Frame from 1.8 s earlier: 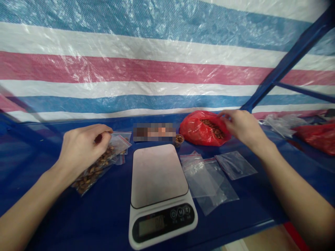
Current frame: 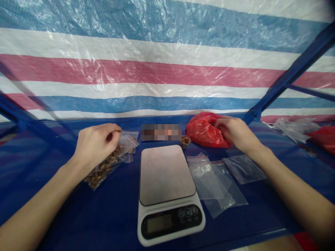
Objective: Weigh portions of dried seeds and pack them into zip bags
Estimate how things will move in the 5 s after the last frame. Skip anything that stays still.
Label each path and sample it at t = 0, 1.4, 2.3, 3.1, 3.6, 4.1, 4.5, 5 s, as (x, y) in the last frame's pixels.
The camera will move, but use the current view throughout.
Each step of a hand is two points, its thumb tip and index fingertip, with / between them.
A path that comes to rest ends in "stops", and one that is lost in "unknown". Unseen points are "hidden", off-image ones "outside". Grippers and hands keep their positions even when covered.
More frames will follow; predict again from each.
small clear plastic cup: (186, 142) (186, 142) (186, 142) (186, 142) (186, 142) (186, 142) (186, 140) (169, 166)

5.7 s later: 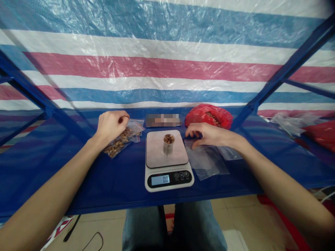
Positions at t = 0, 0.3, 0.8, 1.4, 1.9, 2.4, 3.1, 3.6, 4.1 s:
clear zip bag with red seal: (200, 156) (200, 152) (200, 150) (181, 108) (169, 91) (160, 92) (160, 94) (164, 101) (167, 109)
left hand: (125, 117)/(128, 119) (125, 117)/(128, 119) (127, 117)/(131, 119) (166, 102)/(168, 92) (166, 100)/(173, 97) (161, 100)/(165, 99) (159, 100)/(164, 101) (163, 106)/(164, 105) (160, 113)/(159, 113)
right hand: (190, 148)/(188, 138) (190, 140)/(190, 138) (188, 132)/(185, 134) (187, 104)/(187, 108) (171, 96)/(168, 97) (169, 105)/(156, 103) (168, 108)/(156, 105) (168, 111)/(159, 114) (171, 112)/(161, 120)

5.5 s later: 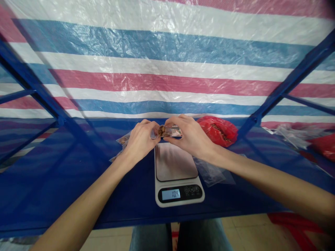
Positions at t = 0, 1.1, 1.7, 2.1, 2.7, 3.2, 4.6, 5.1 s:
small clear plastic cup: (170, 131) (169, 115) (195, 141) hidden hidden hidden (195, 140) (195, 140)
clear zip bag with red seal: (154, 134) (150, 134) (155, 135) (182, 148) (185, 153) (186, 155) (179, 104) (180, 106)
left hand: (157, 136)/(159, 131) (166, 131)/(160, 127) (166, 124)/(160, 126) (184, 129)/(182, 142) (180, 133)/(178, 147) (185, 135)/(181, 147) (181, 88)/(174, 96) (180, 92)/(174, 99)
right hand: (165, 136)/(165, 129) (172, 119)/(158, 113) (192, 141)/(196, 142) (187, 131)/(189, 143) (190, 135)/(191, 148) (188, 134)/(187, 144) (180, 87)/(181, 94) (179, 86)/(182, 96)

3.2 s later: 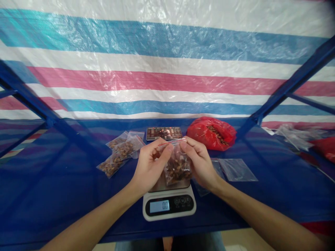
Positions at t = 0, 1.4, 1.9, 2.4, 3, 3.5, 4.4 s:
clear zip bag with red seal: (177, 164) (169, 107) (170, 110) (166, 109) (137, 114) (132, 143) (133, 142)
left hand: (175, 144)/(171, 156) (171, 90)/(164, 98) (170, 94)/(164, 102) (166, 89)/(164, 98) (142, 93)/(143, 108) (132, 127)/(127, 129) (124, 128)/(126, 127)
right hand: (179, 142)/(178, 152) (169, 89)/(171, 96) (167, 87)/(173, 99) (170, 91)/(173, 102) (201, 102)/(195, 111) (215, 136)/(203, 135) (218, 136)/(205, 130)

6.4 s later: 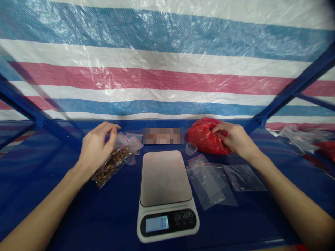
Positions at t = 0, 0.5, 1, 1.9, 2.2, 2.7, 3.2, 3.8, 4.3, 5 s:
right hand: (216, 132)/(211, 135) (216, 132)/(211, 133) (216, 131)/(211, 133) (191, 148)/(188, 152) (205, 137)/(194, 139) (220, 133)/(209, 132) (216, 137)/(204, 133) (217, 136)/(210, 139) (218, 134)/(211, 135) (196, 142)/(193, 143)

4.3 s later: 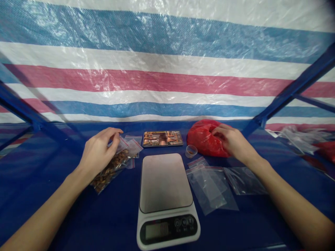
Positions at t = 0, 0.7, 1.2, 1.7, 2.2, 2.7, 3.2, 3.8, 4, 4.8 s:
right hand: (217, 135)/(210, 137) (196, 144)/(193, 146) (201, 141)/(200, 147) (221, 129)/(222, 130) (220, 138)/(214, 135) (222, 140)/(212, 137) (221, 139)/(212, 139) (212, 132)/(207, 133) (194, 144)/(189, 146) (196, 149)/(189, 151)

